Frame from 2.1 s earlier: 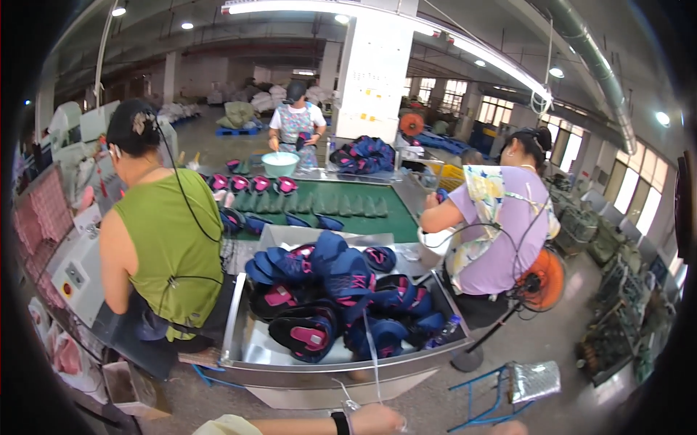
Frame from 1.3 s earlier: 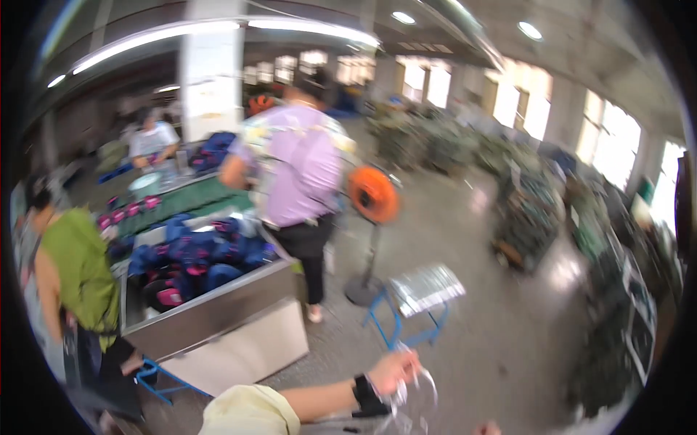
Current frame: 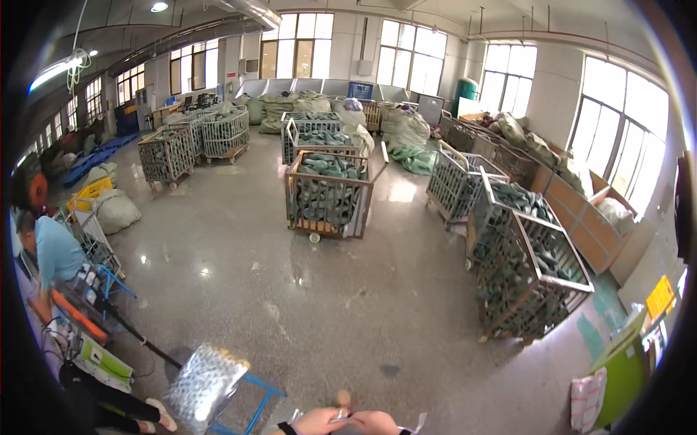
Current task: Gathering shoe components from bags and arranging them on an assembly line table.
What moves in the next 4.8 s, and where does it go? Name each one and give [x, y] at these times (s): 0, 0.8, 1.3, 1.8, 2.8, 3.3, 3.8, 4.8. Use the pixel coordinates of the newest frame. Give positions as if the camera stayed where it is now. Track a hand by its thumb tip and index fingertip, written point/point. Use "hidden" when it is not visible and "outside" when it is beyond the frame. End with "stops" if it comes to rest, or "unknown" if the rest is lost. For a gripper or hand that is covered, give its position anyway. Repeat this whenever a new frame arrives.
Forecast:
bunch of white tie strings: [346, 418] [254, 261] [233, 202] [182, 180] [132, 172] [112, 187] [103, 178] [63, 188]
left hand: [343, 419]/[344, 416] [275, 265]/[276, 270] [227, 225]/[230, 229] [186, 186]/[188, 189] [131, 172]/[133, 174] [109, 186]/[110, 189] [102, 170]/[101, 173] [59, 188]/[60, 187]
right hand: [352, 423]/[353, 419] [281, 246]/[279, 251] [234, 194]/[237, 197] [181, 178]/[182, 182] [133, 173]/[134, 177] [113, 184]/[114, 185] [107, 182]/[107, 182] [64, 189]/[65, 190]

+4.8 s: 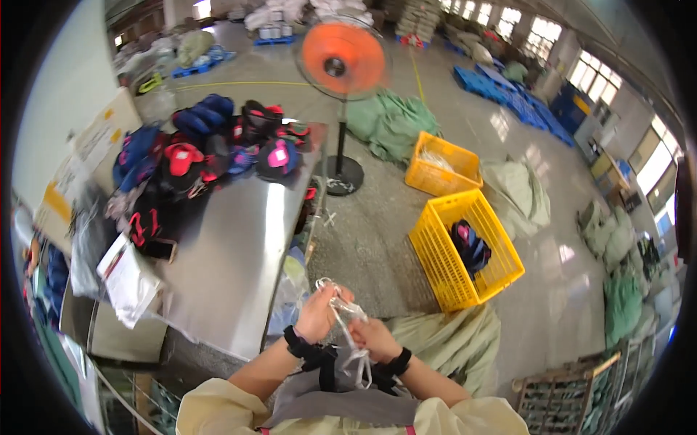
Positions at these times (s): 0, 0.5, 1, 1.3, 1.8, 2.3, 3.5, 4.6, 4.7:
bunch of white tie strings: [346, 321] [424, 227] [454, 192] [454, 155] hidden hidden hidden hidden hidden
large pale green woven sack: [452, 343] [452, 343] [452, 343] [452, 343] [452, 343] [452, 343] [432, 369] [424, 365] [424, 365]
left hand: [331, 291]/[340, 302] [427, 217]/[435, 204] [446, 187]/[443, 191] [449, 155]/[445, 156] [454, 183]/[457, 183] [411, 210]/[411, 212] [442, 336]/[440, 337] [429, 258]/[426, 258] [428, 258]/[426, 257]
right hand: [353, 323]/[349, 331] [420, 232]/[419, 239] [478, 207]/[482, 208] [481, 227]/[479, 228] [441, 242]/[440, 246] [400, 327]/[400, 335] [427, 319]/[424, 333] [451, 359]/[450, 360] [456, 359]/[455, 360]

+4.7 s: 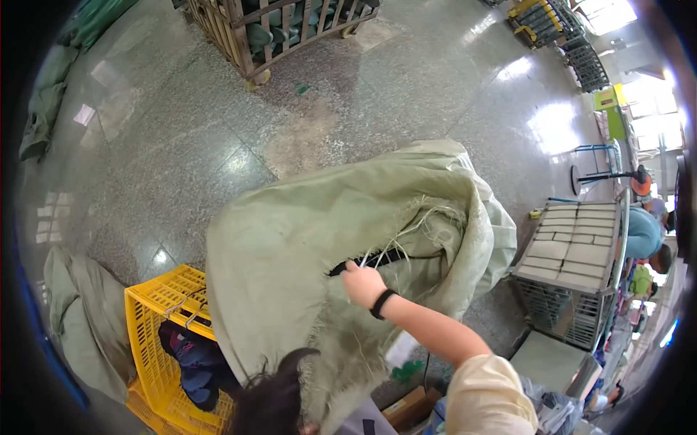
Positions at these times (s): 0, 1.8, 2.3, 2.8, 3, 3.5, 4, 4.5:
bundle of navy and pink shoe uppers: [365, 261] hidden hidden hidden outside outside outside outside

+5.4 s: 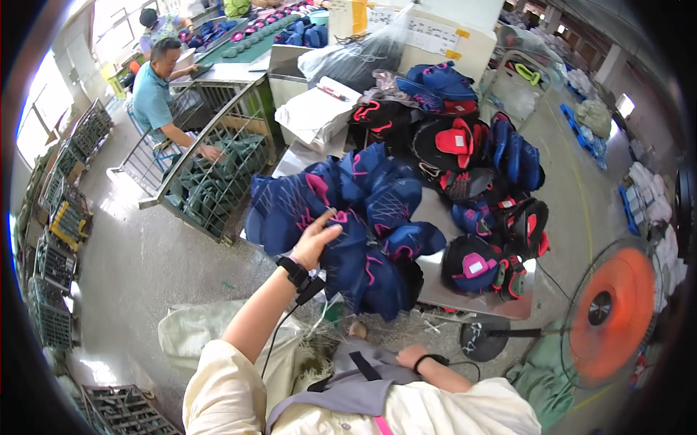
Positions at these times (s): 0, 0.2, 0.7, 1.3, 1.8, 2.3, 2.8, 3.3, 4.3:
bundle of navy and pink shoe uppers: [343, 228] [345, 222] [153, 314] hidden hidden [57, 306] [315, 192] [396, 108] [340, 184]
left hand: [336, 225]/[337, 211] [315, 197]/[332, 195] [36, 270]/[48, 253] unknown
right hand: [396, 359]/[400, 358] [390, 374]/[393, 374] [366, 358]/[368, 356] [350, 358]/[346, 358] [274, 360]/[270, 353] [313, 337]/[308, 300] [392, 277]/[357, 275] [345, 206]/[344, 200] [352, 223]/[352, 207]

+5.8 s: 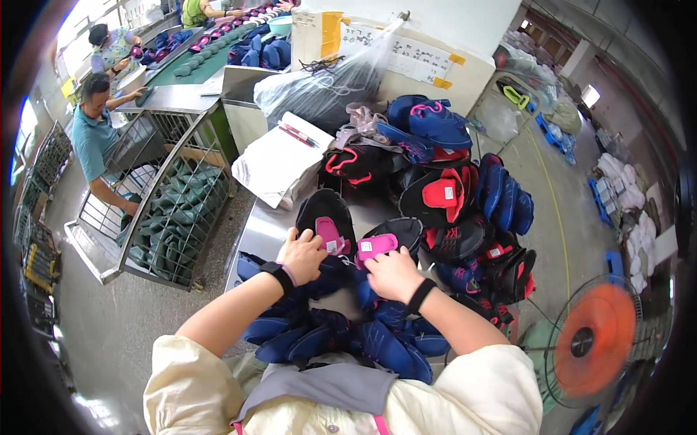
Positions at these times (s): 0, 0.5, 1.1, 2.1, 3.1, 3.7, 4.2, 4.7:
bundle of navy and pink shoe uppers: [343, 294] [331, 287] [327, 285] [347, 277] [338, 272] [336, 255] [330, 267] [354, 280]
single white tie string: hidden hidden [271, 257] [379, 239] [359, 200] [354, 204] [378, 203] [256, 257]
left hand: [315, 273]/[318, 257] [318, 276]/[320, 274] [309, 271]/[309, 273] [334, 253]/[325, 245] [321, 219]/[322, 217] [322, 253]/[311, 242] [323, 239]/[314, 230] [305, 188]/[311, 184]
right hand: [374, 273]/[373, 266] [335, 249]/[331, 242] [327, 249]/[325, 250] [422, 244]/[420, 253] [317, 232]/[315, 227] [336, 193]/[337, 209] [357, 223]/[370, 257] [391, 348]/[391, 319]

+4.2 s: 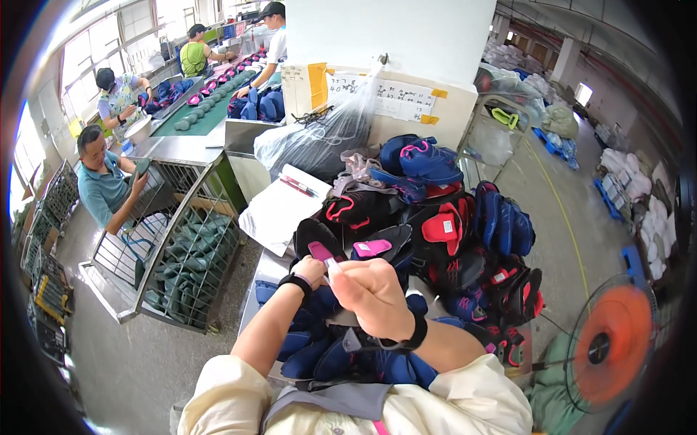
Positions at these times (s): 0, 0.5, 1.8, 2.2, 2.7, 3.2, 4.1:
bundle of navy and pink shoe uppers: [332, 310] [347, 323] [356, 319] [362, 314] [386, 309] [392, 323] [150, 294]
single white tie string: [332, 266] [256, 307] [328, 293] [339, 297] hidden hidden hidden
left hand: [322, 284]/[314, 276] [295, 242]/[301, 237] [358, 378]/[355, 371] [338, 352]/[333, 355] [369, 286]/[340, 249] [386, 287]/[365, 266] [112, 275]/[113, 255]
right hand: [323, 282]/[344, 306] [389, 381]/[387, 354] [431, 374]/[452, 340] [433, 372]/[445, 339] [416, 362]/[445, 322] [444, 347]/[431, 326] [196, 296]/[201, 291]

